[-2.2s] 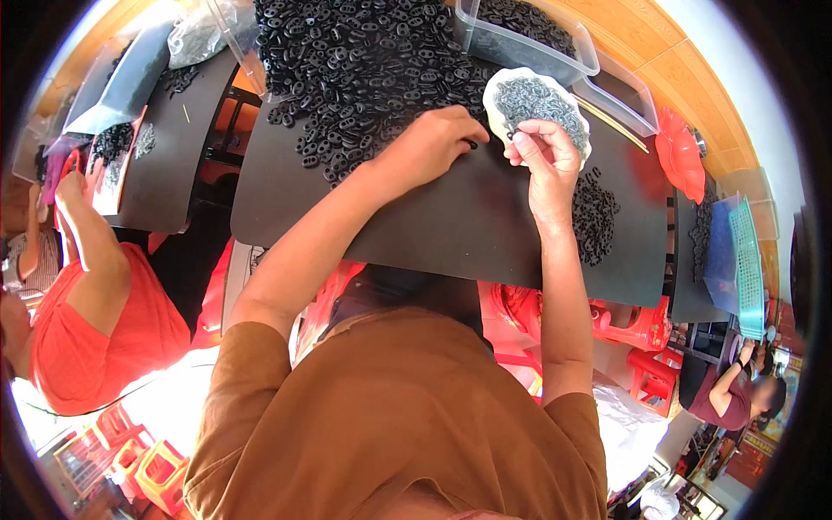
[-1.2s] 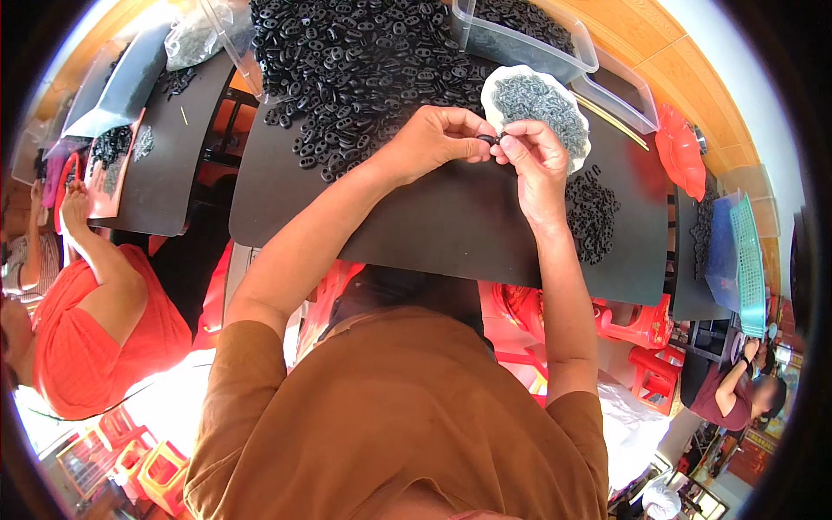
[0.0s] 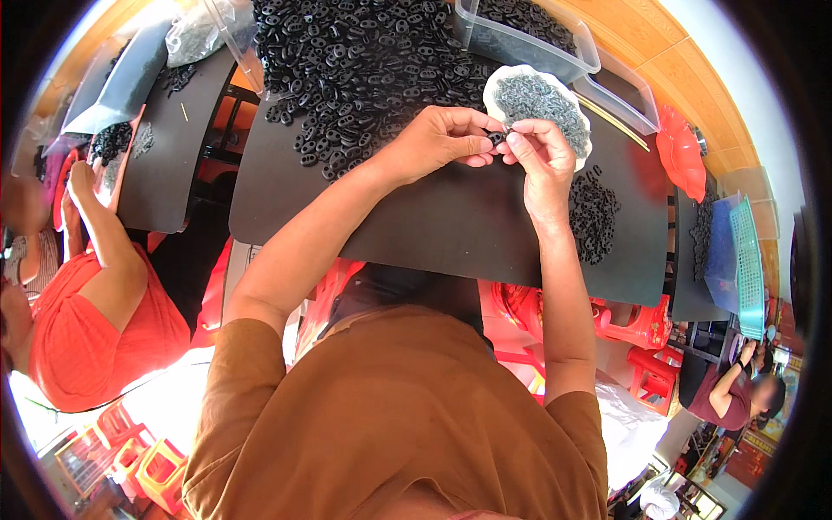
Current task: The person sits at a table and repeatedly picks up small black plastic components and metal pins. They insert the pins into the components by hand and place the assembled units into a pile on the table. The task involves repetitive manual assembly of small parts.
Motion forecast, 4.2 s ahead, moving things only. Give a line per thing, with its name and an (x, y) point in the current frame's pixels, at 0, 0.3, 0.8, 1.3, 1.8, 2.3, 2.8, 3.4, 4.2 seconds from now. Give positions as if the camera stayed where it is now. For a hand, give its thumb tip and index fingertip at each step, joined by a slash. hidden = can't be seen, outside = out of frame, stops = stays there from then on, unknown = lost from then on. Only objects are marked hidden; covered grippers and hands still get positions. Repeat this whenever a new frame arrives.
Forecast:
black oval plastic housing: (497, 138) (490, 130) (487, 123) (488, 122) (490, 121) (491, 121) (493, 129) (488, 137) (476, 151)
left hand: (490, 142)/(500, 132) (485, 135)/(495, 123) (477, 123)/(483, 121) (476, 121)/(481, 120) (478, 121)/(483, 120) (477, 120)/(483, 123) (486, 131)/(485, 130) (479, 139)/(478, 138) (469, 153)/(474, 146)
right hand: (513, 135)/(515, 128) (512, 133)/(514, 128) (504, 137)/(507, 131) (501, 139)/(503, 134) (502, 138)/(503, 134) (500, 138)/(503, 135) (500, 139)/(503, 134) (489, 143)/(494, 129) (484, 161)/(487, 152)

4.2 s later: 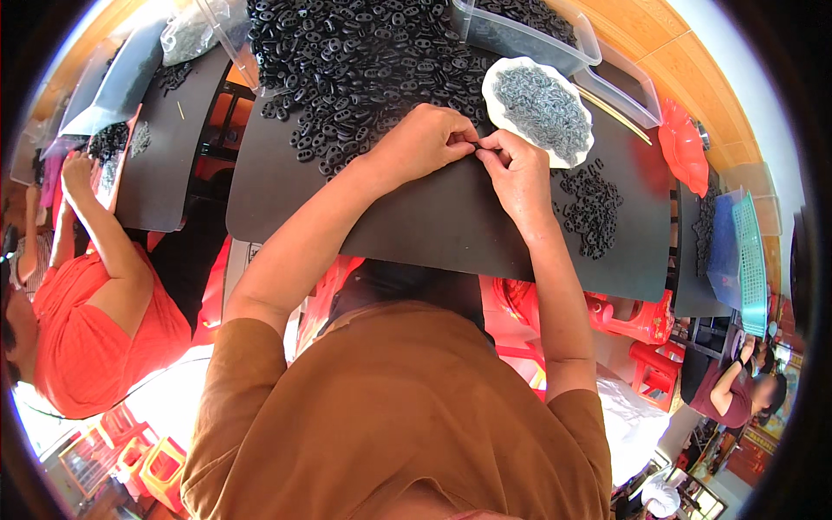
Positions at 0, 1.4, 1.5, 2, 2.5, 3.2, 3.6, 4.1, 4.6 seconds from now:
black oval plastic housing: (476, 144) (483, 142) (492, 139) hidden hidden hidden hidden hidden hidden
left hand: (469, 146)/(473, 140) (469, 143)/(471, 139) (468, 133)/(470, 129) (446, 125)/(448, 120) (420, 116)/(422, 103) (441, 154)/(440, 145) (489, 108)/(484, 105) (501, 107)/(504, 104) (512, 102)/(511, 101)
right hand: (483, 154)/(487, 146) (484, 152)/(492, 152) (498, 146)/(502, 144) (569, 21)/(572, 9) (555, 211)/(555, 193) (462, 151)/(468, 146) (449, 157)/(458, 145) (454, 162)/(461, 141) (444, 162)/(446, 149)

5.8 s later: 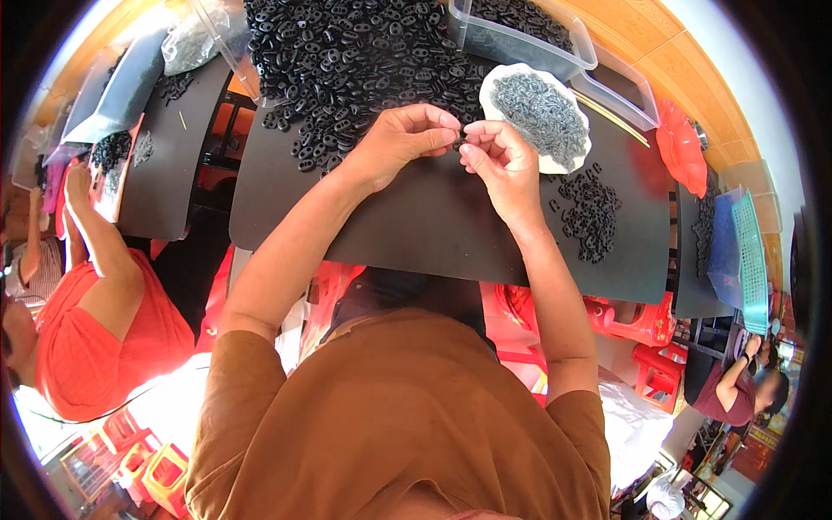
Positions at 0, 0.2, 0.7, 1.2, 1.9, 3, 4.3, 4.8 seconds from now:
black oval plastic housing: hidden hidden hidden hidden hidden (430, 135) (459, 129) (457, 141)
left hand: (450, 135)/(456, 128) (451, 133)/(455, 129) (456, 139)/(458, 136) (456, 142)/(458, 136) (456, 141)/(459, 124) (427, 135)/(426, 122) (449, 132)/(452, 124) (447, 147)/(450, 139)

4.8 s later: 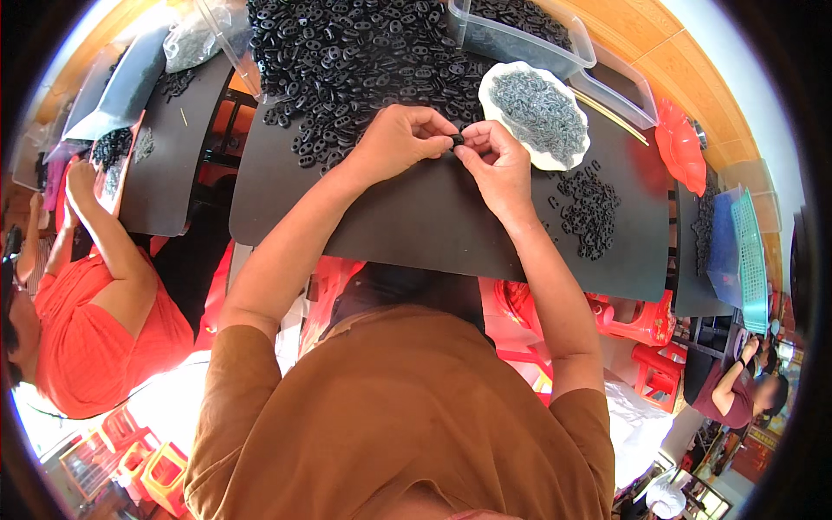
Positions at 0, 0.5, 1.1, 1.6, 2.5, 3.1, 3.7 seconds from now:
right hand: (459, 149)/(465, 138) (459, 158)/(462, 145) (463, 159)/(470, 156) (461, 153)/(469, 152) (457, 155)/(461, 144) (457, 149)/(462, 131) (459, 147)/(462, 130)

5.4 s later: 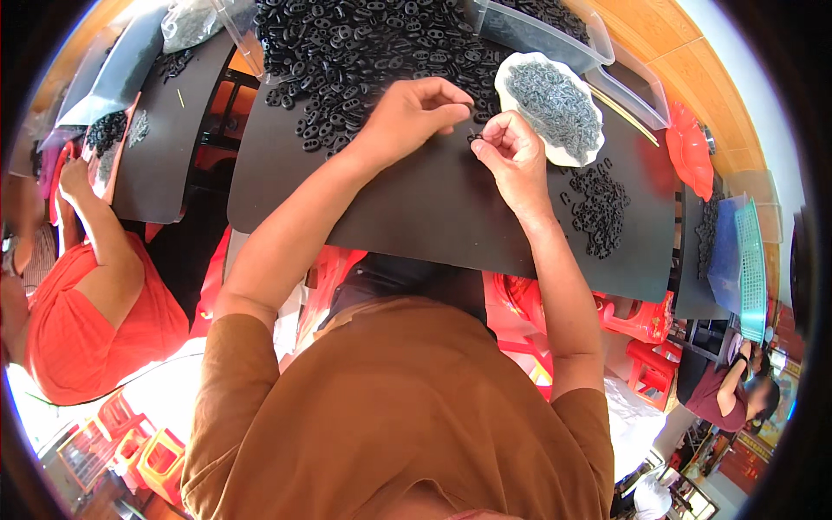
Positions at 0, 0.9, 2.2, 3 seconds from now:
black oval plastic housing: (471, 110) (475, 129) (473, 116) (475, 122)
left hand: (465, 113)/(467, 107) (473, 130)/(473, 131) (464, 111)/(467, 97) (465, 124)/(469, 114)
right hand: (475, 143)/(486, 135) (482, 129)/(484, 125) (485, 126)/(485, 128) (479, 131)/(482, 131)

